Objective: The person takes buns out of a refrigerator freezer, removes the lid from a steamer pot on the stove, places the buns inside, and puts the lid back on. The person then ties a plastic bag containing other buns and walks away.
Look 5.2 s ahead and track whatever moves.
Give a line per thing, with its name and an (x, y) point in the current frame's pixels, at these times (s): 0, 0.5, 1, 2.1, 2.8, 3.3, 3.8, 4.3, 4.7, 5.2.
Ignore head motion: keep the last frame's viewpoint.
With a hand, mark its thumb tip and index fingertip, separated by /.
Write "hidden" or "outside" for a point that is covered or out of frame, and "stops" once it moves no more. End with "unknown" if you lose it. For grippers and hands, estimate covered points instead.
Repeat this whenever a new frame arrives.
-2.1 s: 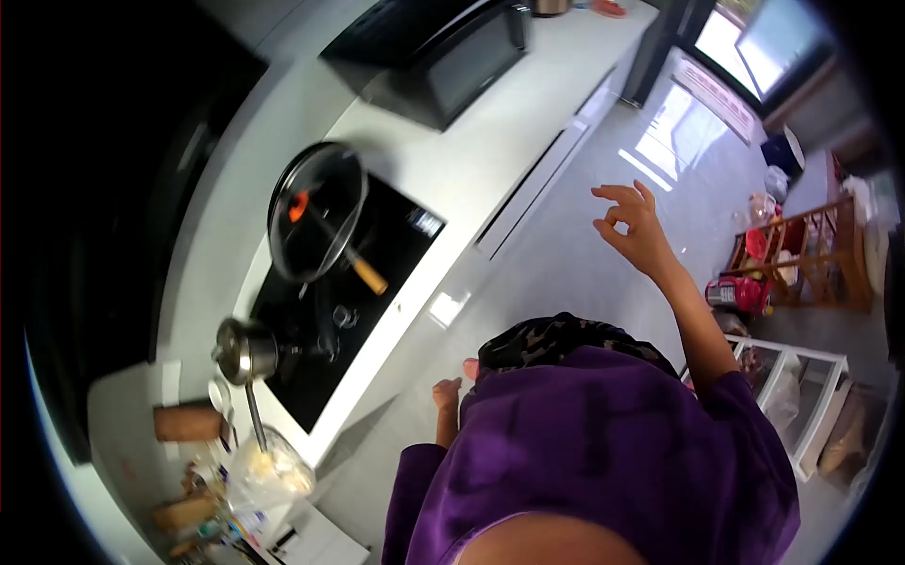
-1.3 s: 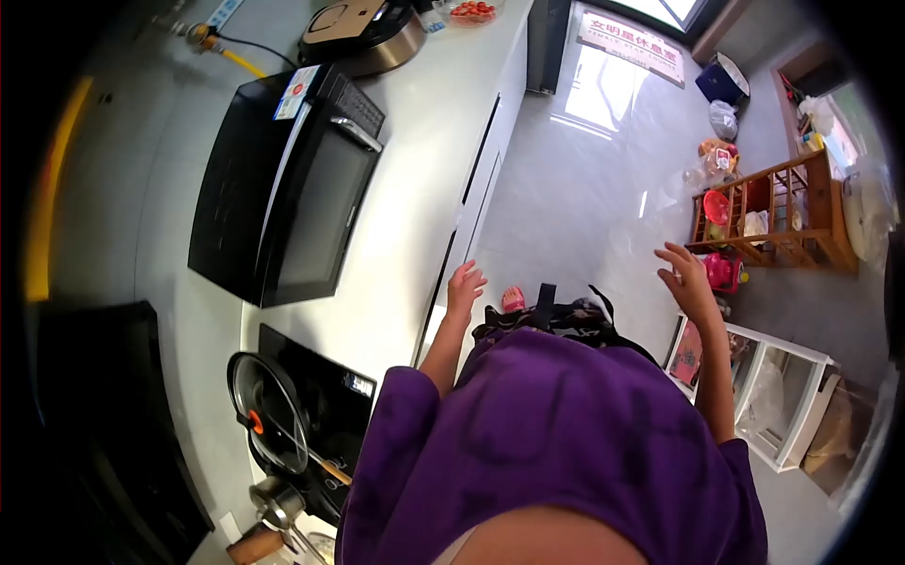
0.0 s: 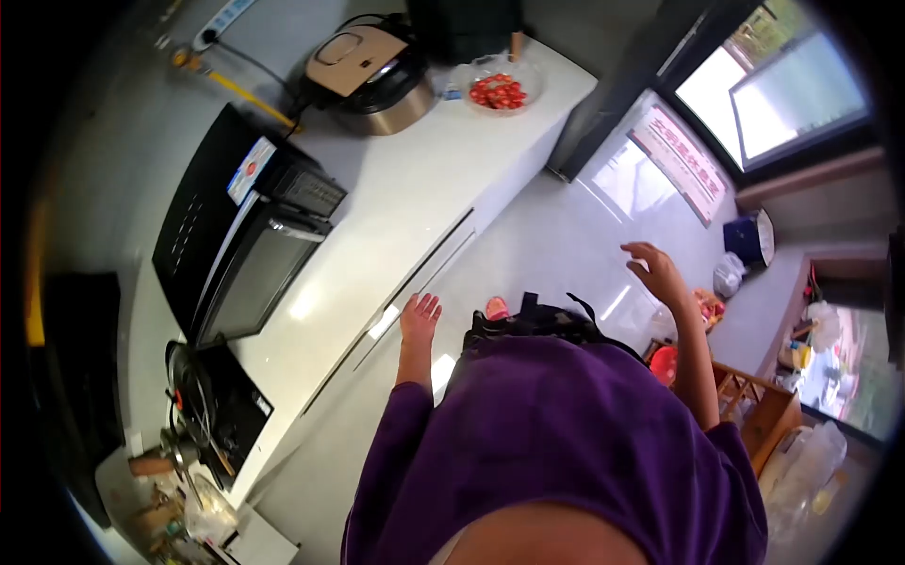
dark gray freezer door: (601, 106) (601, 106) (601, 106) outside outside (634, 12) (657, 112) (636, 181) (644, 218) (631, 216)
left hand: (412, 295)/(416, 293) (444, 300)/(446, 301) (663, 161)/(654, 158) (729, 27)/(727, 24) (714, 18)/(708, 17) (770, 94)/(770, 91) (789, 145)/(790, 140) (780, 163)/(779, 169) (773, 174)/(768, 176) (766, 184)/(760, 184)
right hand: (630, 265)/(624, 249) (640, 216)/(630, 203) (756, 222)/(753, 212) (751, 229)/(749, 233) (759, 151)/(755, 152) (754, 145)/(750, 145) (736, 116)/(728, 116) (688, 77)/(680, 77) (665, 78)/(658, 80) (661, 77)/(653, 75)

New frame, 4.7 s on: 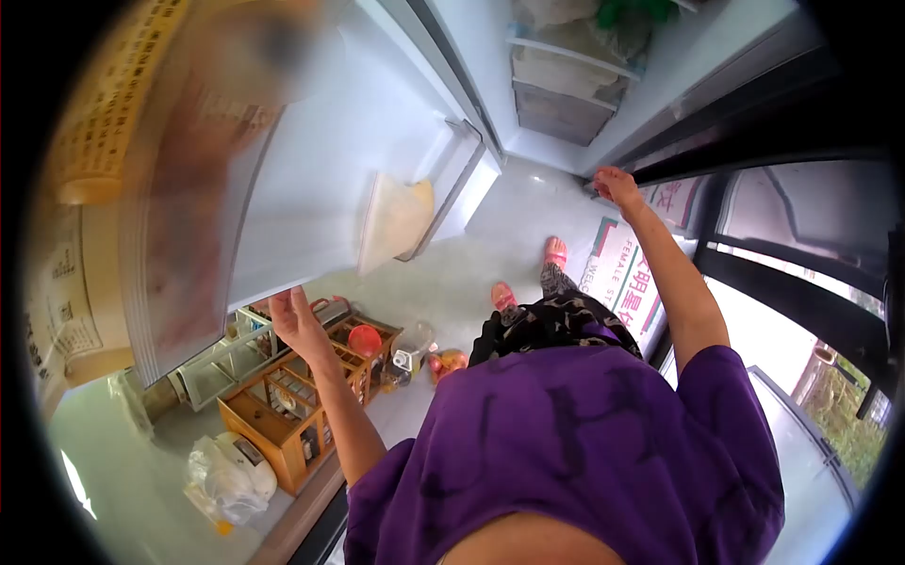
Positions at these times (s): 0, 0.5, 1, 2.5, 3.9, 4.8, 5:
dark gray freezer door: (304, 184) (312, 177) (379, 161) stops
left hand: (292, 287)/(292, 278) (298, 286)/(301, 277) (392, 292)/(397, 289) (467, 263)/(473, 264) (496, 245)/(502, 247) (531, 137)/(522, 144) (531, 139)/(525, 144)
right hand: (598, 174)/(595, 169) (608, 175)/(610, 168) (584, 139)/(584, 135) (566, 144)/(564, 148) (575, 120)/(582, 116) (563, 119)/(584, 109) (564, 123)/(583, 113)

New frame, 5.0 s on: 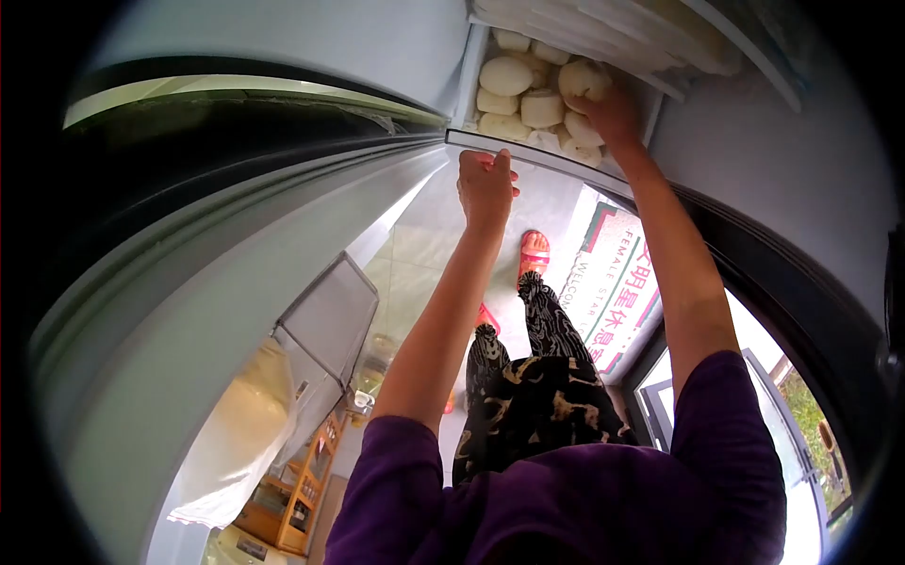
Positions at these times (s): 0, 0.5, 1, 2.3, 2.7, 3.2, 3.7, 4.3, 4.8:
clear plastic freezer drawer: (552, 107) (552, 107) (552, 107) (552, 107) (552, 107) (556, 102) (558, 67) (555, 79) (555, 79)
large yellowish folded bun: (584, 82) (582, 87) (582, 94) (510, 216) (480, 254) (432, 334) (423, 395) (387, 510) outside
round white bun: (583, 129) (583, 129) (583, 129) (587, 112) (529, 232) (476, 311) (466, 366) (424, 505) outside
left hand: (507, 151)/(495, 159) (565, 105)/(548, 95) (614, 97)/(572, 57) (486, 203)/(505, 183) (432, 242)/(488, 205) (399, 326)/(436, 296) (391, 392)/(427, 359) (358, 512)/(383, 476) outside/(318, 549)
right hand: (567, 100)/(599, 80) (575, 91)/(602, 80) (574, 105)/(588, 86) (582, 126)/(599, 107) (534, 232)/(542, 205) (558, 146)/(543, 148) (571, 73)/(562, 66) (519, 410)/(507, 367) outside

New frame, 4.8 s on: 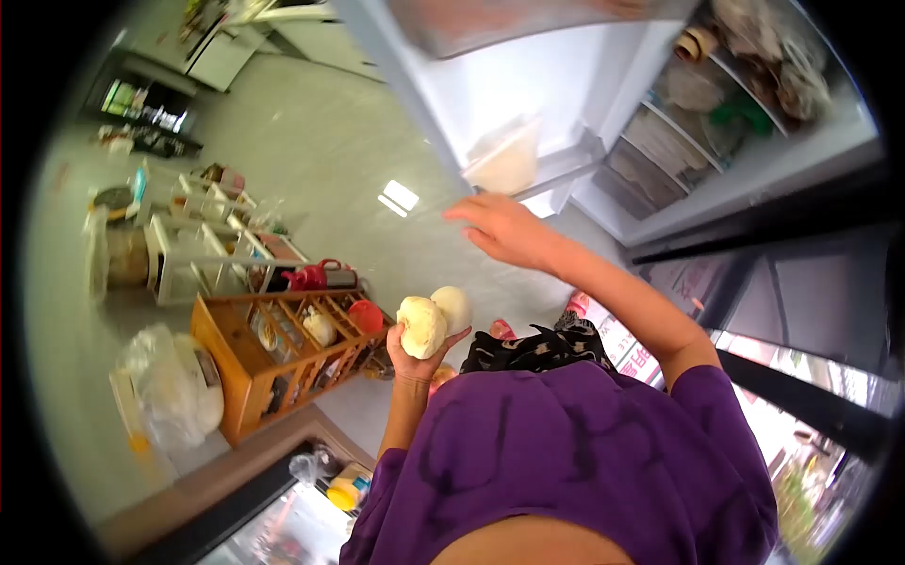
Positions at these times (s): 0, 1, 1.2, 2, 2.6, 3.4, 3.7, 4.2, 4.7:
dark gray freezer door: (502, 78) outside (626, 57) (626, 45) hidden hidden hidden hidden hidden
large yellowish folded bun: (420, 326) (335, 371) (324, 364) (310, 165) (251, 133) (225, 70) (214, 59) (220, 41) (231, 18)
round white bun: (451, 309) (349, 347) (338, 341) (334, 147) (267, 119) (237, 60) (224, 49) (226, 34) (238, 11)
left hand: (400, 321)/(425, 298) (318, 376)/(331, 344) (307, 368)/(321, 336) (292, 163)/(318, 146) (239, 135)/(255, 123) (216, 72)/(228, 65) (206, 62)/(217, 54) (214, 43)/(224, 36) (225, 19)/(236, 12)
right hand: (471, 231)/(455, 213) (438, 174)/(443, 170) (464, 225)/(469, 220) (451, 70)/(454, 70) unknown

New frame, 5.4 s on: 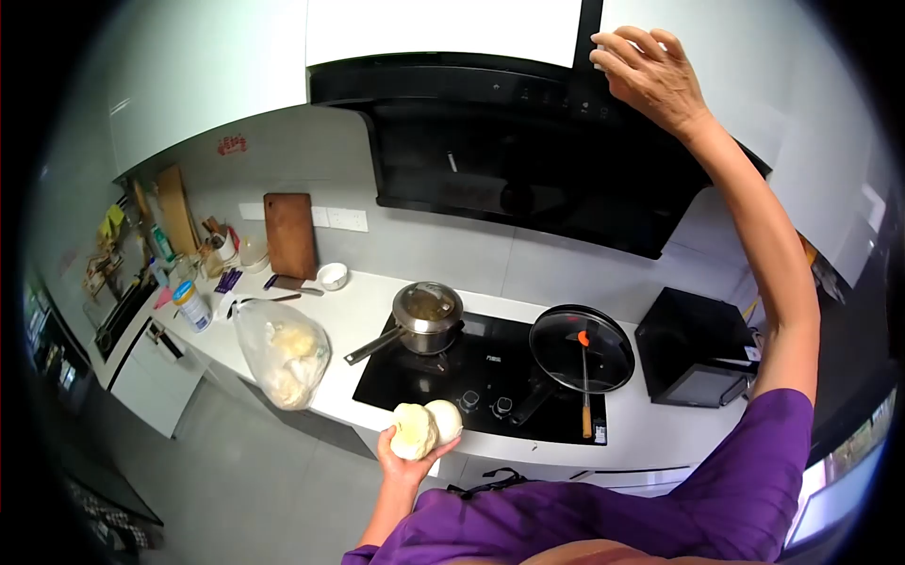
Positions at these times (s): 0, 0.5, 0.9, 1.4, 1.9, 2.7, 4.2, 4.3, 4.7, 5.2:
large yellowish folded bun: (413, 431) (392, 410) (402, 399) (437, 387) (442, 398) (439, 402) (420, 396) (419, 395) (352, 409) (282, 426)
round white bun: (444, 421) (424, 408) (434, 400) (468, 379) (470, 387) (468, 391) (455, 380) (454, 379) (392, 386) (316, 407)
white upper cabinet door: (700, 71) (832, 114) (832, 160) (832, 160) (832, 160) (832, 160) hidden hidden hidden hidden
steel steamer basket with glass lid: hidden (724, 65) (724, 65) (724, 65) (724, 63) (737, 61) hidden hidden (544, 313) (454, 342)
left hand: (393, 426)/(419, 408) (373, 402)/(405, 390) (385, 390)/(415, 380) (421, 383)/(443, 366) (428, 396)/(443, 377) (424, 399)/(441, 381) unknown
right hand: (620, 66)/(600, 54) (849, 204)/(872, 198) unknown

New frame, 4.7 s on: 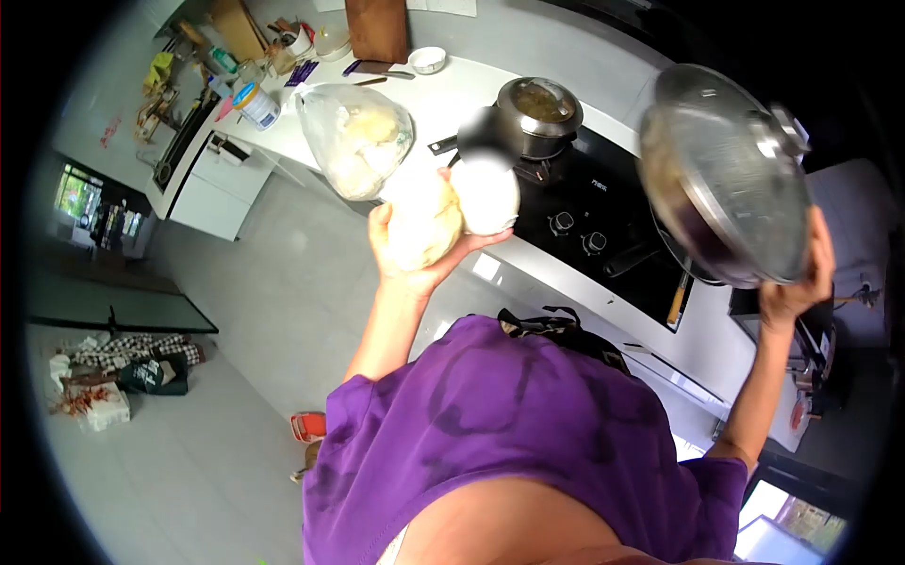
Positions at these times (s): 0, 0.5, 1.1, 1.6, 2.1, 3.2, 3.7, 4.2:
large yellowish folded bun: (423, 219) (326, 236) (380, 110) (381, 75) (363, 75) (317, 87) (294, 102) (299, 94)
round white bun: (486, 195) (375, 211) (400, 119) (415, 75) (392, 75) (345, 81) (321, 93) (326, 85)
steel steamer basket with glass lid: (724, 177) (588, 158) (487, 138) (395, 157) (370, 175) (348, 180) (332, 192) (333, 186)
small steel-rimmed saucepan lid: (540, 105) (540, 105) (540, 105) (540, 105) (540, 105) (483, 55) (440, 76) (436, 77)
left hand: (379, 202)/(443, 167) (289, 230)/(344, 192) (351, 108)/(375, 95) (362, 76)/(400, 82) (345, 71)/(375, 75) (297, 89)/(325, 82) (274, 105)/(291, 100) (278, 94)/(296, 91)
right hand: (771, 235)/(817, 236) (651, 204)/(702, 198) (541, 145)/(561, 131) (432, 139)/(411, 133) (414, 117)/(409, 95) (479, 38)/(489, 30) (433, 69)/(445, 63) (426, 66)/(442, 58)

